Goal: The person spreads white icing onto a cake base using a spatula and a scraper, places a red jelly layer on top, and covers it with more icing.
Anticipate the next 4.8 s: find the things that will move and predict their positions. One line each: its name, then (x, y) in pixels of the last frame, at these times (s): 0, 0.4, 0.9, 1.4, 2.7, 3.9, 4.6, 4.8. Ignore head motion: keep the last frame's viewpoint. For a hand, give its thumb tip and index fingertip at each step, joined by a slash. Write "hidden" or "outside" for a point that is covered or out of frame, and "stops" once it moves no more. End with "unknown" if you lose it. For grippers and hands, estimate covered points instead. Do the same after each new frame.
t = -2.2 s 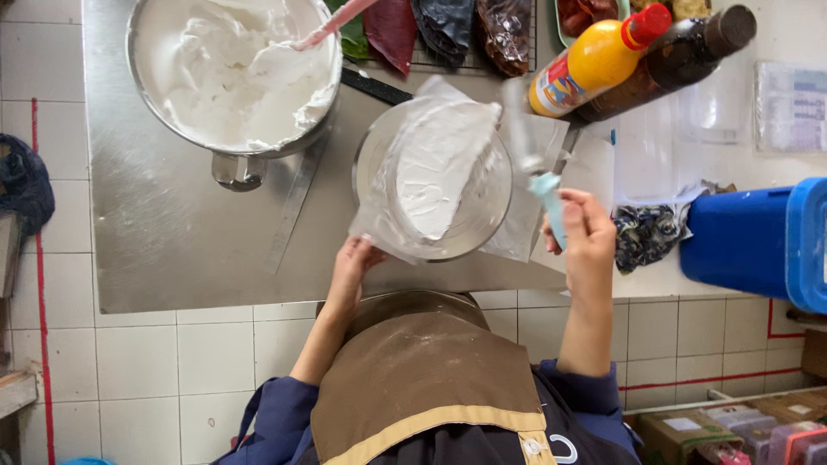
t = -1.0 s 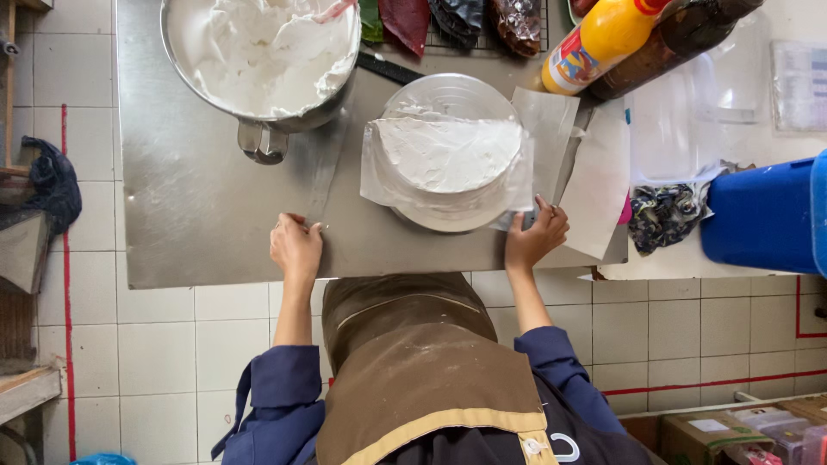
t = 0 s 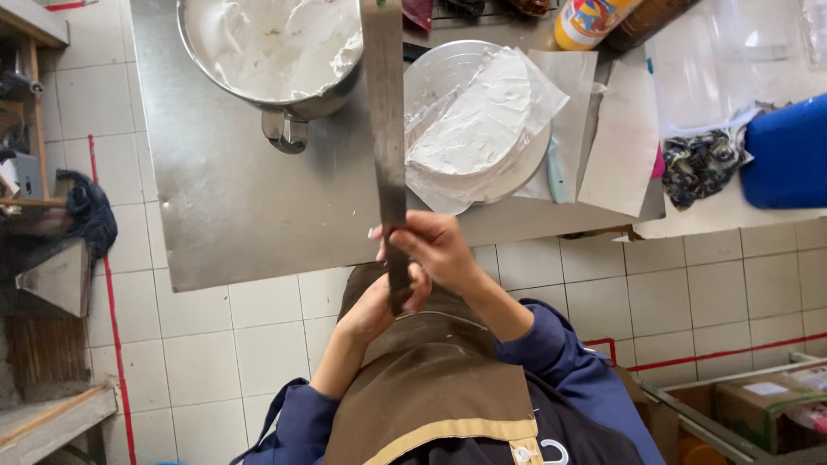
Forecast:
long steel ruler: (386, 129) (542, 125) (648, 152) (683, 143) (526, 92) (507, 112) (537, 117) (533, 119)
round metal turntable: (472, 123) (472, 123) (472, 123) (462, 124) (467, 115) (463, 122) (453, 118) (454, 117)
half-round iced cake on plastic sheet: (476, 116) (476, 116) (476, 116) (467, 117) (459, 95) (454, 106) (466, 106) (464, 108)
left hand: (402, 274)/(415, 291) (456, 277)/(477, 261) (483, 260)/(523, 246) (470, 209)/(471, 203) (424, 171)/(400, 155) (430, 169)/(413, 153) (435, 167)/(420, 155) (424, 162)/(407, 151)
right hand: (396, 237)/(381, 231) (469, 211)/(461, 186) (562, 205)/(555, 176) (595, 169)/(602, 149) (502, 109)/(511, 98) (501, 108)/(508, 95) (544, 103)/(544, 105) (541, 100)/(539, 102)

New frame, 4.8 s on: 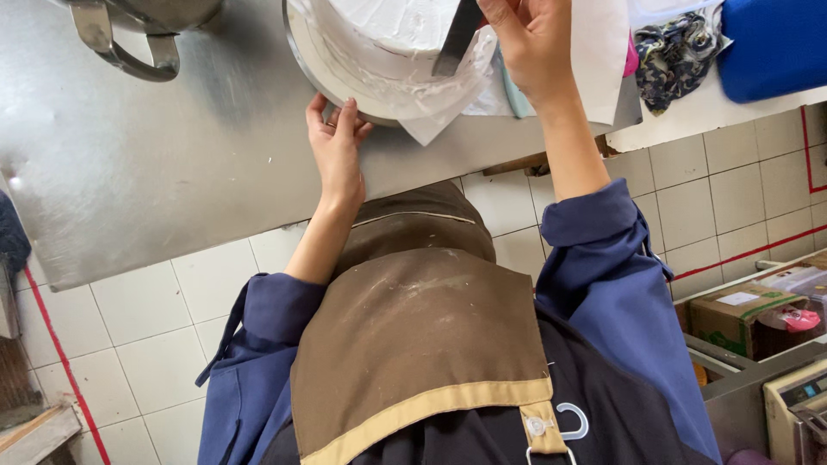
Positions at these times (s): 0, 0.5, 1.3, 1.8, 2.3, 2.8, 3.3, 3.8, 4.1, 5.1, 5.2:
long steel ruler: (464, 23) (443, 32) (440, 40) (445, 43) (443, 46) (442, 49) (442, 51) (441, 50) (443, 50) (436, 55) (436, 56)
round metal turntable: (384, 36) (382, 33) (384, 43) (383, 47) (382, 50) (380, 53) (379, 56) (377, 56) (376, 57) (374, 65) (373, 65)
half-round iced cake on plastic sheet: (394, 21) (396, 24) (398, 32) (401, 36) (400, 39) (401, 41) (403, 43) (401, 44) (402, 45) (397, 52) (397, 52)
left hand: (350, 102)/(331, 88) (368, 108)/(349, 92) (366, 106)/(347, 91) (362, 104)/(341, 89) (360, 104)/(341, 90) (359, 104)/(341, 90) (359, 104)/(341, 90) (358, 105)/(340, 91) (357, 105)/(340, 91) (349, 104)/(334, 88) (349, 104)/(334, 90)
right hand: outside (456, 9)/(457, 9) (453, 18)/(458, 20) (463, 17)/(463, 27) (462, 20)/(461, 27) (461, 21)/(463, 32) (462, 23)/(461, 30) (459, 24)/(460, 34) (463, 23)/(464, 38) (455, 31)/(456, 39) (455, 31)/(456, 39)

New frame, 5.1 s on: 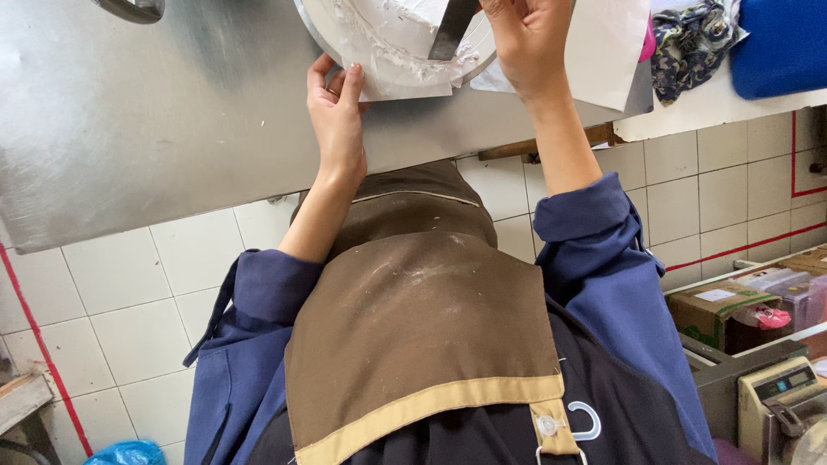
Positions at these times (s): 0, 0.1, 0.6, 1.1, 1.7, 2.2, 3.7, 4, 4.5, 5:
long steel ruler: (456, 18) (456, 18) (452, 20) (469, 1) (190, 18) (186, 56) (218, 39) stops
round metal turntable: (397, 15) (397, 16) outside stops
half-round iced cake on plastic sheet: (413, 10) (413, 11) outside stops
left hand: (355, 66)/(339, 48) (355, 67)/(338, 50) (378, 65)/(368, 37) (388, 71)/(361, 37) (271, 156)/(264, 148) (216, 158)/(217, 155) outside outside outside outside
right hand: outside/(478, 1) outside/(479, 1) outside/(480, 8) outside outside outside outside outside outside outside

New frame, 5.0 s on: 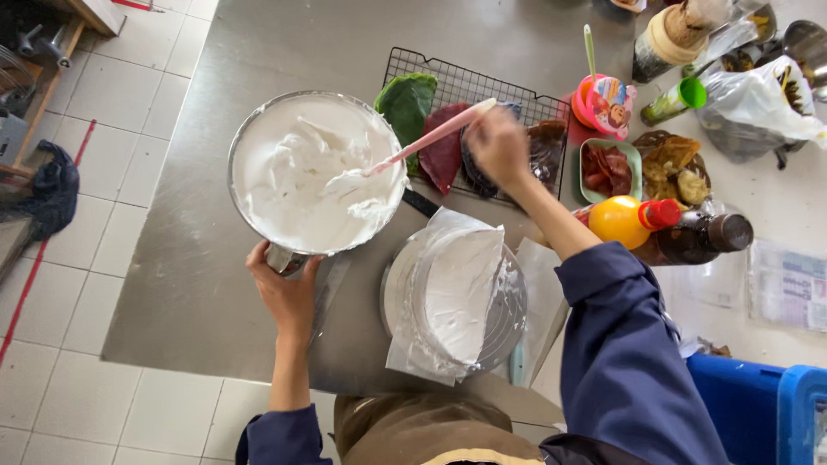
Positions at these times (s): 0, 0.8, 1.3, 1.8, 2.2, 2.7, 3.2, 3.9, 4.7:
round metal turntable: (454, 304) (454, 304) (454, 304) (473, 314) (470, 313) (462, 308) stops
half-round iced cake on plastic sheet: (460, 291) (460, 291) (460, 291) (467, 297) (468, 293) (466, 292) (507, 319) stops
red half-round jelly layer: (443, 149) (458, 110) (539, 89) (680, 218) (680, 272) (669, 299) (625, 358) (499, 308) (493, 296)
left hand: (321, 256)/(268, 242) (327, 258)/(262, 251) (387, 299)/(384, 288) (388, 293)/(382, 276) (379, 292)/(374, 273) (380, 298)/(372, 274) (469, 365)/(449, 295) (438, 292)/(471, 275) (433, 298)/(426, 298)
right hand: (469, 127)/(477, 120) (473, 112)/(472, 110) (575, 57)/(569, 65) (725, 186)/(712, 194) (738, 241)/(720, 247) (707, 257)/(697, 262) (588, 310)/(581, 303) (525, 313)/(489, 280) (526, 286)/(526, 280)

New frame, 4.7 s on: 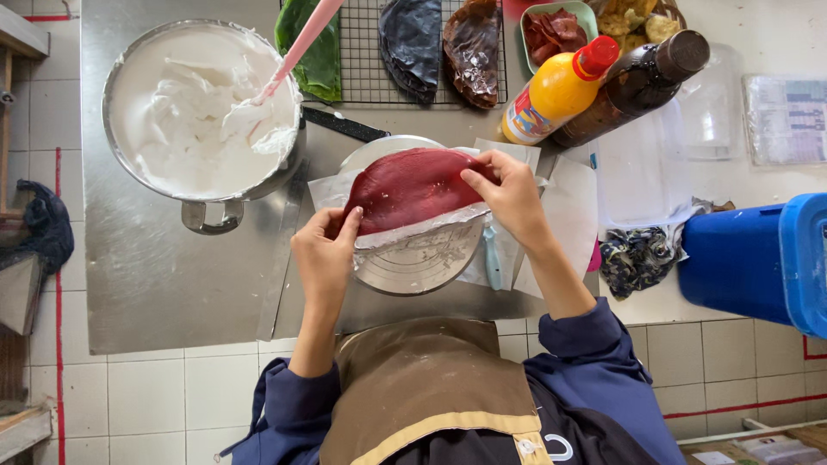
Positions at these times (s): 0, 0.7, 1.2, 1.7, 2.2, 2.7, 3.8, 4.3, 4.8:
left hand: (356, 209)/(354, 212) (360, 220)/(351, 230) (364, 228)/(352, 238) (364, 230)/(350, 243) (371, 231)/(368, 200) (416, 232)/(389, 185) (416, 226)/(393, 176) (314, 230)/(291, 179) (332, 238)/(309, 192)
right hand: (465, 175)/(466, 170) (467, 172)/(479, 170) (464, 179)/(478, 177) (468, 179)/(480, 177) (459, 191)/(463, 174) (419, 219)/(421, 177) (421, 203)/(414, 166) (364, 237)/(350, 198) (370, 247)/(359, 207)

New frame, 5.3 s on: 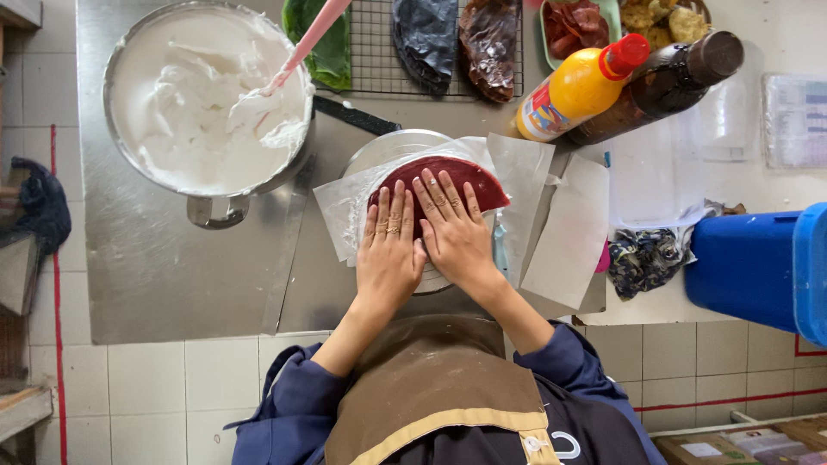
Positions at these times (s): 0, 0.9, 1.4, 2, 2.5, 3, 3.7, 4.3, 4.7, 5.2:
pink silicone spatula: (300, 52) (300, 52) (300, 52) (300, 52) (300, 52) (301, 24) (311, 96) (319, 93) (315, 133) (444, 143)
left hand: (417, 241)/(403, 191) (429, 223)/(418, 173) (422, 233)/(403, 178) (396, 249)/(367, 195) (253, 199)/(152, 196) (256, 194)/(183, 182) stops
right hand: (424, 221)/(420, 180) (435, 209)/(433, 169) (453, 207)/(453, 166) (483, 190)/(494, 143) (349, 18)/outside (364, 17)/outside (338, 91)/(361, 67) (341, 97)/(366, 83) (350, 121)/(370, 112) (485, 161)/(488, 159)

